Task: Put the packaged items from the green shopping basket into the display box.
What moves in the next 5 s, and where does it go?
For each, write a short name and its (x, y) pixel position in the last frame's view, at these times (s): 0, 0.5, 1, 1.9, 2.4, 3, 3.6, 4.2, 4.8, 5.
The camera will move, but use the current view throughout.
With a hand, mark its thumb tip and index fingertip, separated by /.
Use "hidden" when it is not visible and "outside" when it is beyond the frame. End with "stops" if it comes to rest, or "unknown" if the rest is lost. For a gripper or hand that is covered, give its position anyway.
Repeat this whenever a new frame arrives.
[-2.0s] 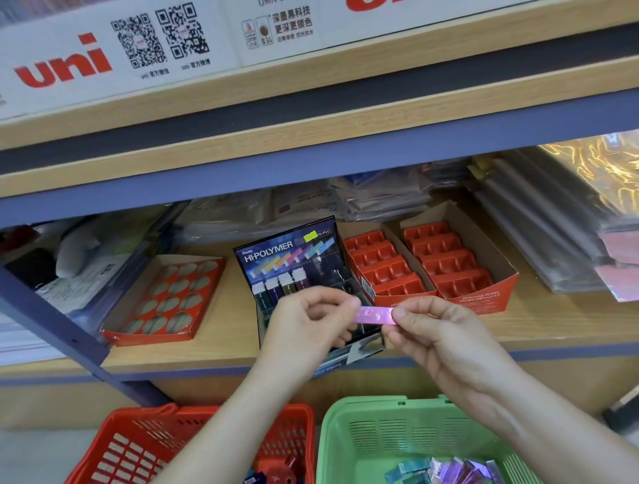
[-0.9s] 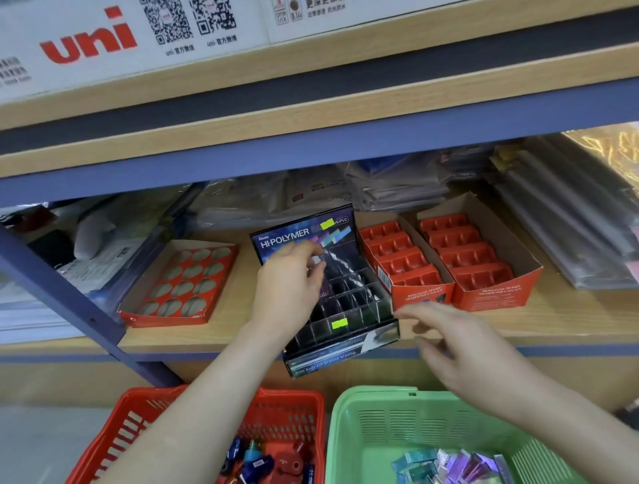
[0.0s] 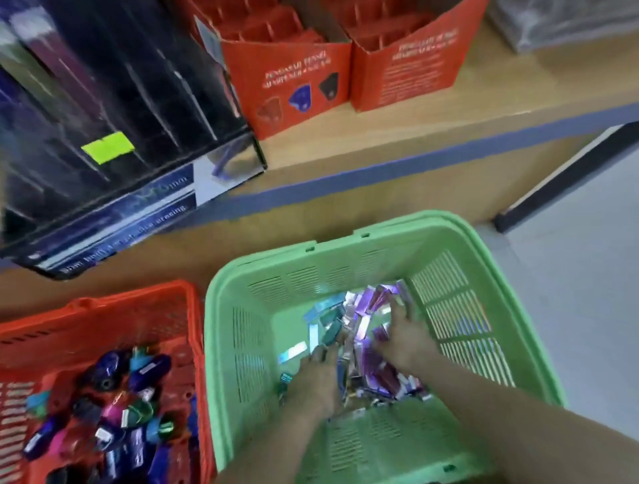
blue packaged eraser: hidden hidden hidden hidden (262, 359) hidden hidden outside hidden hidden
blue packaged eraser: hidden hidden hidden hidden hidden (233, 92) (168, 85) (192, 57) outside outside
gold packaged eraser: hidden hidden hidden hidden (387, 325) (320, 238) hidden hidden (306, 103) (312, 66)
pink packaged eraser: hidden hidden hidden hidden (343, 201) (295, 59) (201, 82) (231, 44) outside outside
pink packaged eraser: hidden hidden hidden hidden hidden (349, 287) hidden hidden (331, 173) (324, 148)
left hand: (332, 395)/(334, 343) (352, 365)/(349, 350) (322, 322)/(318, 319) (306, 272)/(309, 274) (268, 260)/(254, 220) (212, 245)/(202, 208) outside outside outside (158, 26)/outside
right hand: (377, 342)/(391, 295) (389, 326)/(358, 288) (381, 321)/(388, 319) (303, 270)/(279, 317) (293, 268)/(249, 275) (200, 148)/(213, 163) (150, 104)/(167, 101) (172, 87)/(212, 111) (205, 37)/(213, 5) (192, 1)/outside

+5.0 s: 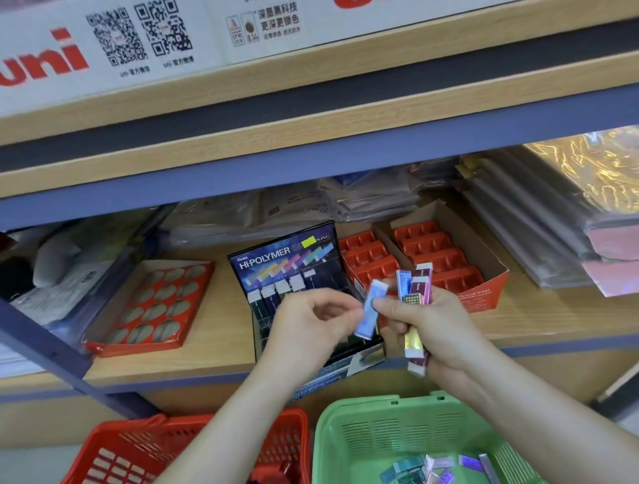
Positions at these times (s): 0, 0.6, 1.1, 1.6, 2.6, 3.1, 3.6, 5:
blue packaged eraser: (371, 309) (312, 270) (316, 278) (322, 292) (322, 292) hidden hidden hidden
blue packaged eraser: (403, 284) (411, 303) (400, 302) (369, 291) (315, 273) hidden hidden (316, 289)
gold packaged eraser: (412, 329) (419, 327) (412, 322) (396, 336) (411, 318) (407, 315) (393, 322) hidden
pink packaged eraser: (423, 285) (435, 299) (424, 295) (408, 316) (424, 303) (419, 299) (400, 301) (389, 325)
pink packaged eraser: (417, 363) (433, 364) (437, 370) (436, 390) (442, 379) (443, 376) (444, 388) (434, 381)
left hand: (360, 315)/(364, 310) (302, 256)/(306, 253) (312, 270)/(312, 265) (388, 309)/(390, 308) (311, 260)/(318, 251) (319, 282)/(318, 269) (369, 270)/(376, 286) (300, 296)/(298, 284)
right hand: (371, 306)/(375, 290) (398, 307)/(391, 303) (394, 306)/(387, 312) (373, 309)/(364, 325) (397, 311)/(388, 316) (396, 313)/(392, 312) (380, 318)/(377, 321) (380, 329)/(369, 323)

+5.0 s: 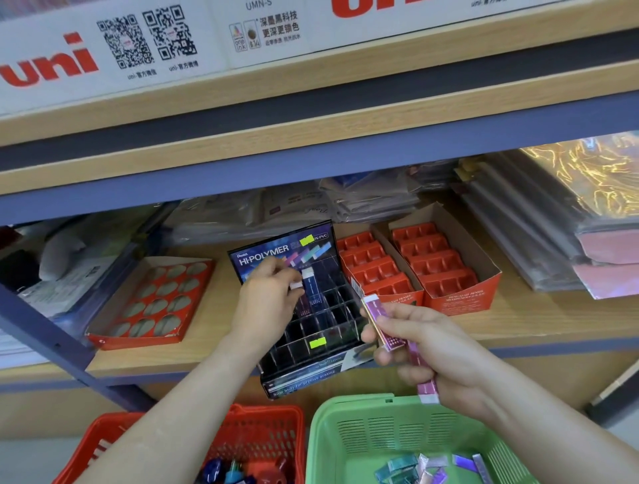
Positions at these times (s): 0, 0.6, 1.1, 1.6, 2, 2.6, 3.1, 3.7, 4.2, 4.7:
pink packaged eraser: (382, 322) (334, 306) (299, 292) (300, 292) (299, 296) (303, 309) (303, 309) hidden hidden hidden
pink packaged eraser: (424, 377) (429, 396) (430, 393) (426, 395) (420, 376) (410, 346) (293, 294) (304, 306) stops
gold packaged eraser: hidden (381, 334) (390, 325) (380, 335) (386, 323) (409, 294) (389, 310) (377, 308) (372, 303) (330, 321)
left hand: (298, 294)/(296, 282) (320, 299)/(318, 293) (290, 275)/(288, 266) (294, 276)/(296, 273) (294, 279)/(293, 274) (391, 345)/(376, 342) (276, 292)/(274, 283) (299, 300)/(299, 289) (353, 330)/(365, 331) (310, 309)/(310, 306)
right hand: (374, 326)/(363, 321) (372, 323)/(364, 332) (384, 316)/(378, 322) (371, 328)/(371, 336) (378, 320)/(375, 323) (398, 283)/(393, 302) (380, 306)/(373, 308) (372, 320)/(367, 309) (368, 307)/(372, 285) (349, 335)/(338, 301)

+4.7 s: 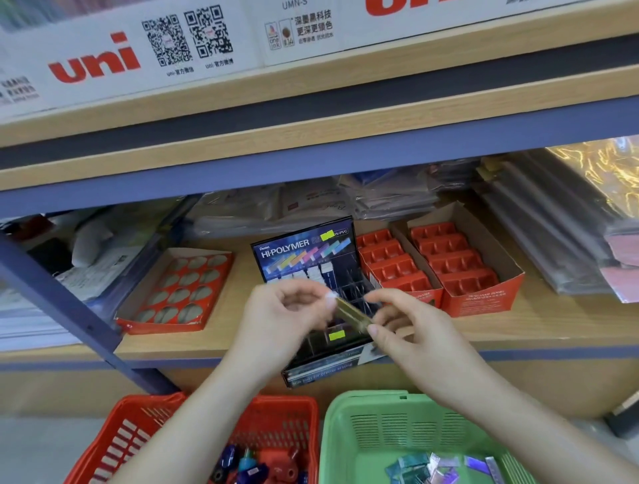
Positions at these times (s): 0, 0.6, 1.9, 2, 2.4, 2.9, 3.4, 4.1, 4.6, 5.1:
gold packaged eraser: (350, 313) (304, 298) hidden hidden hidden (304, 291) stops
pink packaged eraser: hidden hidden hidden hidden hidden (402, 443) (379, 413) (398, 388) (389, 375) (319, 296)
pink packaged eraser: hidden hidden hidden hidden hidden hidden hidden (429, 438) (431, 388) (411, 346)
teal packaged eraser: hidden hidden hidden hidden hidden hidden (442, 443) (425, 376) (406, 333) (415, 313)
bronze packaged eraser: hidden hidden hidden hidden hidden hidden hidden hidden (428, 344) (433, 324)
left hand: (332, 301)/(333, 298) (302, 284)/(300, 278) outside outside outside (413, 450)/(417, 457) (397, 415)/(406, 438) (414, 400)/(412, 420) (393, 367)/(397, 336) (317, 274)/(314, 262)
right hand: (369, 328)/(359, 294) (381, 349)/(369, 306) outside/(408, 466) outside/(412, 476) outside (433, 476)/(426, 475) (426, 427)/(427, 426) (403, 365)/(399, 384) (379, 348)/(390, 367) (401, 328)/(393, 330)

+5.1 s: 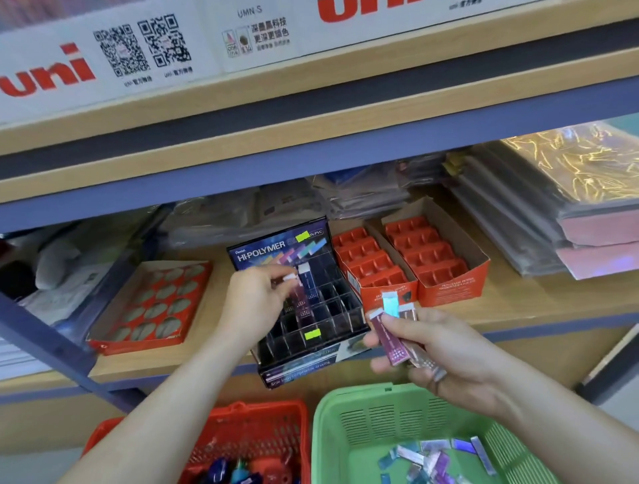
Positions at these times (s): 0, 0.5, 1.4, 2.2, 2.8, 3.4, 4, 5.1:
pink packaged eraser: (387, 337) (378, 328) (302, 304) stops
bronze packaged eraser: hidden hidden (387, 325) (358, 343) (289, 265) (302, 268) (317, 272) (317, 272)
teal packaged eraser: (390, 306) (388, 306) (398, 305) (379, 332) (369, 329) (365, 307) (329, 317) (256, 303)
bronze packaged eraser: (408, 315) (406, 312) (416, 313) (397, 336) (396, 323) (398, 312) (393, 321) (353, 313)
bronze packaged eraser: (427, 363) (422, 365) (434, 376) hidden hidden (424, 372) (414, 362) (406, 372)
left hand: (294, 276)/(291, 265) (309, 277)/(308, 278) (299, 288)/(295, 279) (347, 336)/(348, 330) (278, 257)/(278, 255) (317, 256)/(315, 250) (317, 308)/(314, 300) (252, 297)/(252, 284)
right hand: (378, 322)/(371, 324) (374, 330)/(361, 322) (377, 313)/(375, 326) (357, 347)/(358, 350) (361, 330)/(365, 337) (369, 321)/(383, 331) (372, 339)/(363, 318) (354, 324)/(355, 328)

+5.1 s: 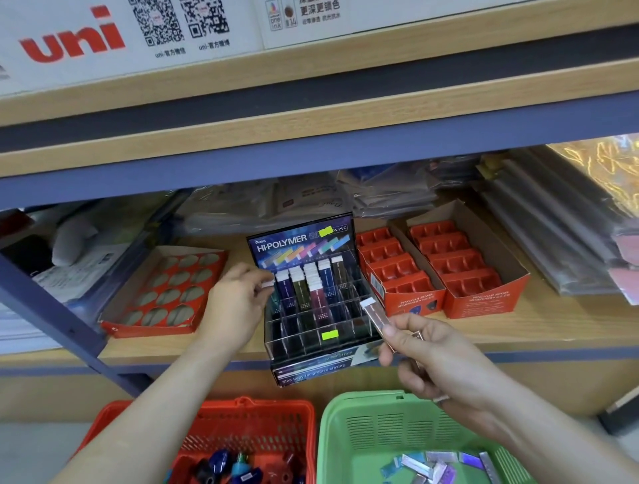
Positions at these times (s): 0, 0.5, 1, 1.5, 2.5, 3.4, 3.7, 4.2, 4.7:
bronze packaged eraser: (378, 320) (375, 332) (327, 269) (340, 263) (347, 264) hidden hidden hidden hidden
bronze packaged eraser: (432, 389) (427, 378) (426, 375) (429, 341) (383, 312) (348, 281) (340, 274) (340, 274) hidden
left hand: (269, 291)/(269, 278) (375, 348)/(372, 319) (312, 256)/(313, 250) (338, 246)/(338, 247) (366, 298)/(372, 295) (343, 249)/(345, 246) (401, 372)/(409, 373) outside outside
right hand: (380, 331)/(380, 336) (378, 326)/(380, 340) (412, 363)/(388, 317) (410, 323)/(395, 314) (410, 297)/(390, 311) (400, 350)/(377, 303) (461, 406)/(453, 407) outside outside

